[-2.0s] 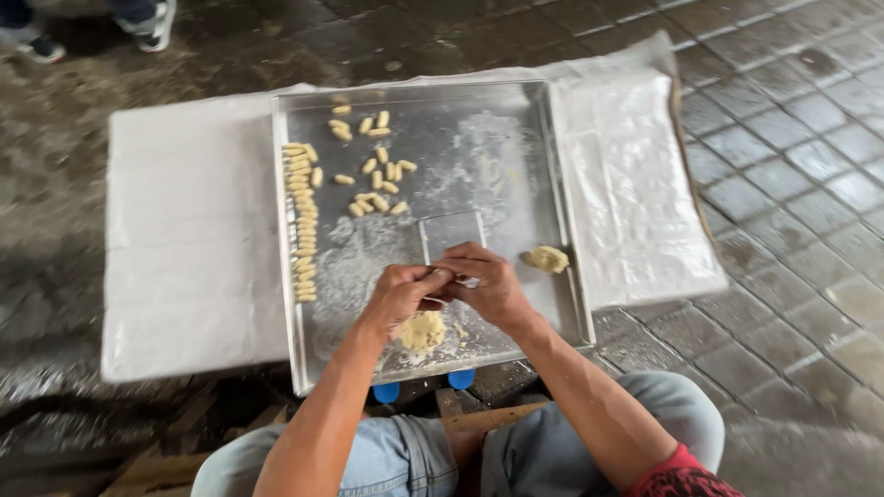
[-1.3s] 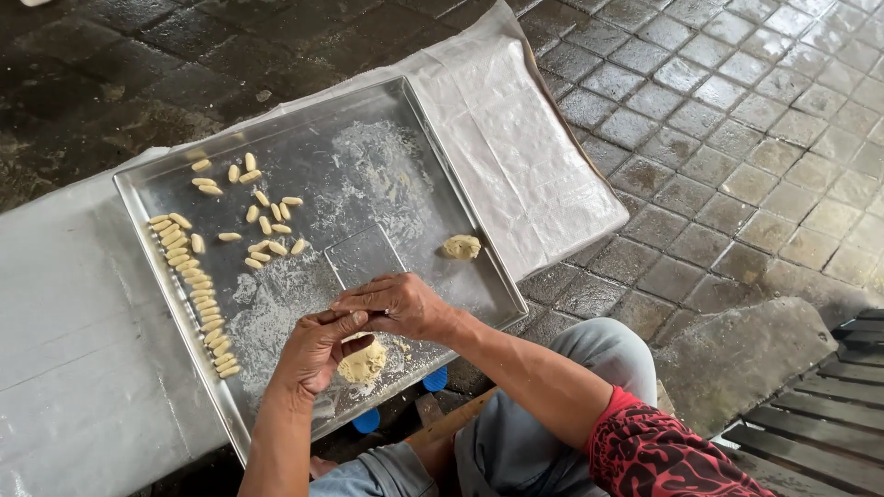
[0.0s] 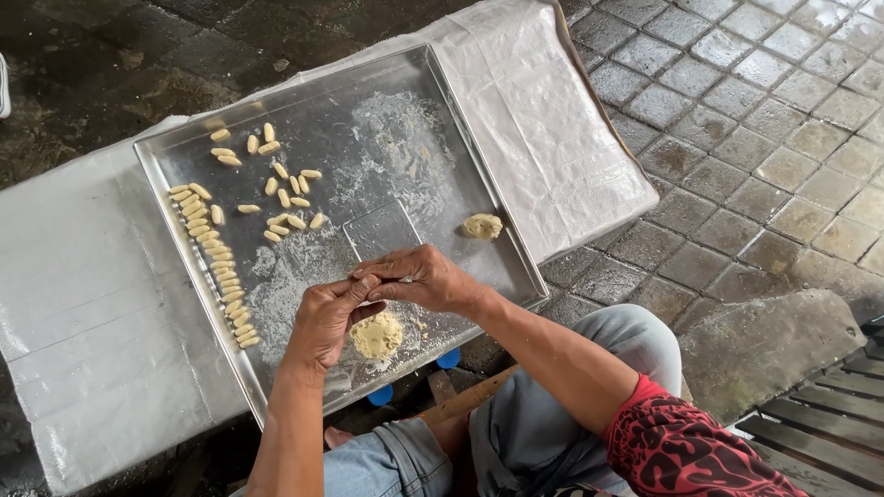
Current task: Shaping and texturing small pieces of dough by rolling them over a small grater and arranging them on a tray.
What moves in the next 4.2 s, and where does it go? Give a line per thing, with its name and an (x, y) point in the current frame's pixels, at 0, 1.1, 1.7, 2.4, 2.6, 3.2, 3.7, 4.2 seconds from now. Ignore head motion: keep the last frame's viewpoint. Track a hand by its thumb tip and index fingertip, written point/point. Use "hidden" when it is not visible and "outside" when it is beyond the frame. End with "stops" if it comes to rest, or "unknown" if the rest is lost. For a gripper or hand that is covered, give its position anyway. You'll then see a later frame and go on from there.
left hand: (374, 277)/(382, 284) (323, 251)/(347, 265) (327, 251)/(350, 265) (334, 251)/(356, 267) (334, 253)/(356, 268) (329, 263)/(353, 275) (333, 265)/(354, 278) (342, 264)/(361, 275)
right hand: (370, 296)/(356, 277) (382, 253)/(382, 246) (384, 245)/(379, 241) (382, 248)/(379, 240) (382, 258)/(387, 248) (382, 262)/(384, 250) (384, 259)/(385, 246) (380, 265)/(384, 251)

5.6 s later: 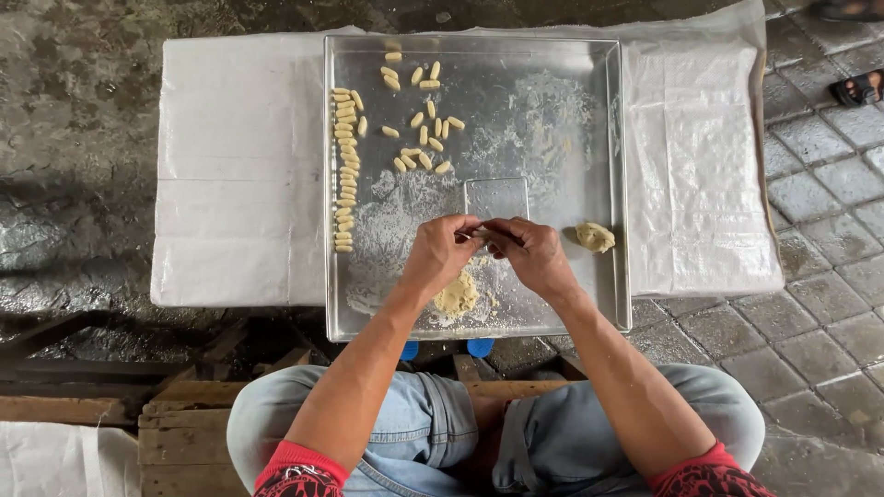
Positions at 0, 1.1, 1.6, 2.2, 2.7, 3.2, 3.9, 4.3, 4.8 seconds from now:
small rolled dough piece: (479, 231) (365, 160) stops
left hand: (487, 244)/(487, 230) (459, 304)/(453, 273) (466, 296)/(456, 273) (456, 290)/(450, 267) (478, 246)/(487, 236) (468, 244)/(469, 229) (479, 241)/(483, 229) (490, 246)/(495, 239) (490, 240)/(492, 238)
right hand: (487, 234)/(483, 226) (473, 288)/(469, 276) (473, 286)/(472, 278) (482, 254)/(483, 257) (488, 233)/(491, 233) (515, 216)/(513, 216) (489, 234)/(489, 227) (496, 236)/(495, 235) (499, 229)/(494, 235)

